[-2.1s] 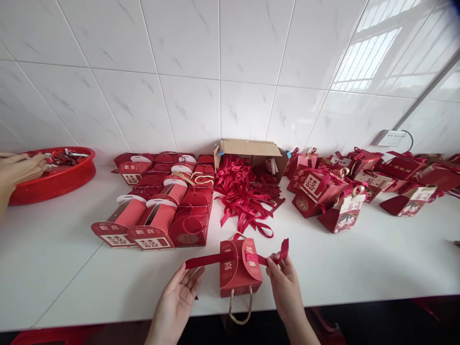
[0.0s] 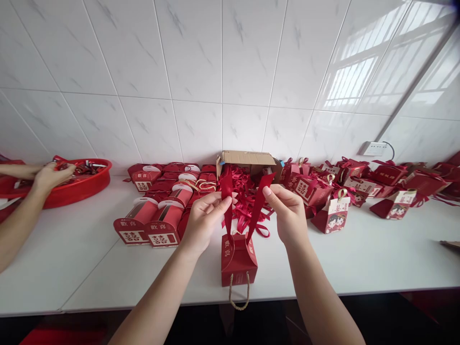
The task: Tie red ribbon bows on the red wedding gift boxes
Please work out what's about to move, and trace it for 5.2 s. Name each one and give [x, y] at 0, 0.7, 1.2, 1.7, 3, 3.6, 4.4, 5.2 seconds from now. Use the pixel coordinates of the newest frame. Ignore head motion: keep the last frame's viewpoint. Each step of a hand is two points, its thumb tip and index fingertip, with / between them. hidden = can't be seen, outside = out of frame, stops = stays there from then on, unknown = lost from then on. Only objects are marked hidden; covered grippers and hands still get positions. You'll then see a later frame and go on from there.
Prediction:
red satin ribbon: [252, 225] [251, 227] [240, 214] [241, 218] [234, 247] [235, 249] [236, 247] [238, 245]
left hand: [231, 199]/[235, 196] [232, 195]/[238, 202] [243, 210]/[244, 214] [231, 202]/[239, 199] [227, 250]/[228, 242] [231, 250]/[219, 257] [237, 253]/[229, 244] [232, 247]/[232, 241]
right hand: [265, 191]/[264, 202] [255, 192]/[252, 198] [248, 205]/[240, 206] [251, 209]/[238, 210] [242, 260]/[237, 231] [249, 245]/[255, 256] [257, 243]/[258, 252] [243, 244]/[238, 250]

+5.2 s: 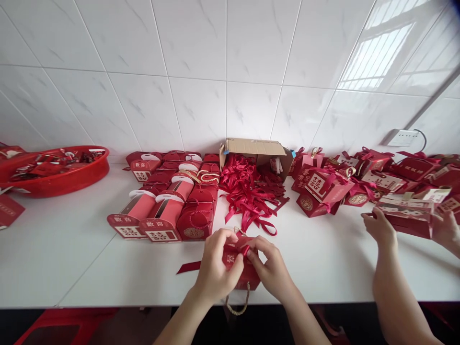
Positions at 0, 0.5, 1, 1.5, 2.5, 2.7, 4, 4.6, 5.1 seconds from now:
red gift box with gold rope handles: [241, 265] [239, 266] [238, 269] [238, 268] [237, 268] [238, 268] [241, 267] [239, 268] [237, 276]
left hand: [236, 252]/[236, 245] [228, 247]/[220, 257] [244, 237]/[239, 254] [237, 245]/[238, 243] [235, 251]/[237, 239] [236, 251]/[237, 242] [236, 249]/[237, 242] [234, 247]/[234, 241] [230, 253]/[236, 256]
right hand: [248, 249]/[243, 255] [246, 248]/[240, 254] [241, 251]/[236, 251] [241, 250]/[239, 255] [242, 249]/[238, 246] [243, 252]/[236, 247] [247, 252]/[243, 250] [241, 251]/[238, 259] [252, 256]/[246, 251]

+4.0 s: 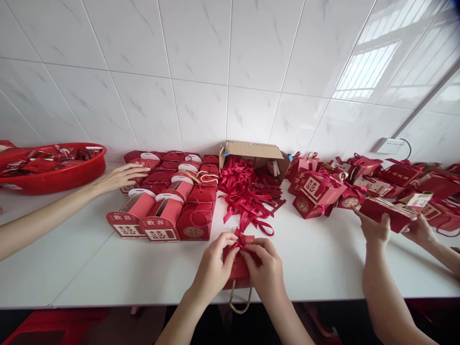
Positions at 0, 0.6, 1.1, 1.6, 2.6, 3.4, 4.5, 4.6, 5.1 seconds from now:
red gift box with gold rope handles: [240, 265] [239, 266] [236, 274] [238, 277] [238, 276] [239, 274] stops
red satin ribbon: [241, 242] [239, 241] [242, 255] [243, 260] [244, 267] [243, 264] [247, 261] stops
left hand: [236, 247]/[237, 241] [234, 245]/[234, 240] [230, 252]/[236, 254] [233, 255]/[240, 257] [225, 251]/[235, 253] [229, 248]/[235, 258] [247, 261]/[225, 260] [246, 257]/[226, 262] [248, 260]/[240, 265]
right hand: [247, 250]/[243, 248] [241, 249]/[237, 257] [251, 254]/[245, 249] [254, 262]/[248, 256] [249, 259]/[233, 268] [253, 255]/[238, 265] [261, 248]/[266, 255] [261, 248]/[266, 255] [265, 248]/[270, 258]

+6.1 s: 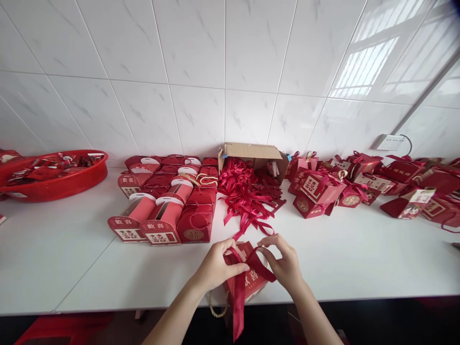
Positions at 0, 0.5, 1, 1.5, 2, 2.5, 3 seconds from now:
left hand: [249, 266]/[242, 260] [249, 261]/[243, 260] [249, 262]/[243, 261] [250, 270]/[241, 266] [248, 267]/[239, 269] [248, 267]/[231, 267] [249, 264]/[240, 267]
right hand: [263, 246]/[262, 246] [266, 274]/[285, 291] unknown

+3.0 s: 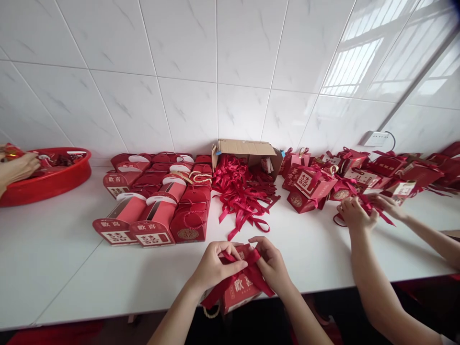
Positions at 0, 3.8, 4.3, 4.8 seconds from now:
red gift box with gold rope handles: [239, 281] [332, 219] stops
red satin ribbon: [245, 263] [339, 210] stops

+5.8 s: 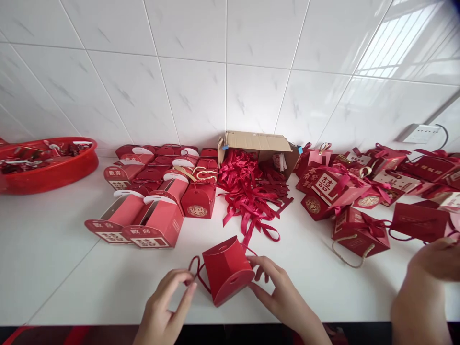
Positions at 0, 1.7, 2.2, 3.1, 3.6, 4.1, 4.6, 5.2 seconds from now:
red gift box with red cord handles: [227, 270] [216, 261] [221, 261] [225, 263] [218, 263] [221, 265] [224, 272] [226, 272]
red satin ribbon: hidden [321, 295] [268, 322] [267, 320] [241, 341] [239, 297] [220, 298] [218, 302]
left hand: [192, 291]/[192, 290] [206, 277]/[207, 253] [214, 265]/[226, 254] [213, 258]/[219, 268] [202, 263]/[203, 249] [186, 258]/[191, 250] [192, 272]/[197, 261] [193, 258]/[196, 272]
right hand: [257, 287]/[246, 259] [316, 265]/[313, 255] [249, 258]/[258, 265] [240, 250]/[242, 247] [248, 236]/[243, 241] [254, 262]/[250, 273] [213, 257]/[212, 271] [211, 260]/[209, 273]

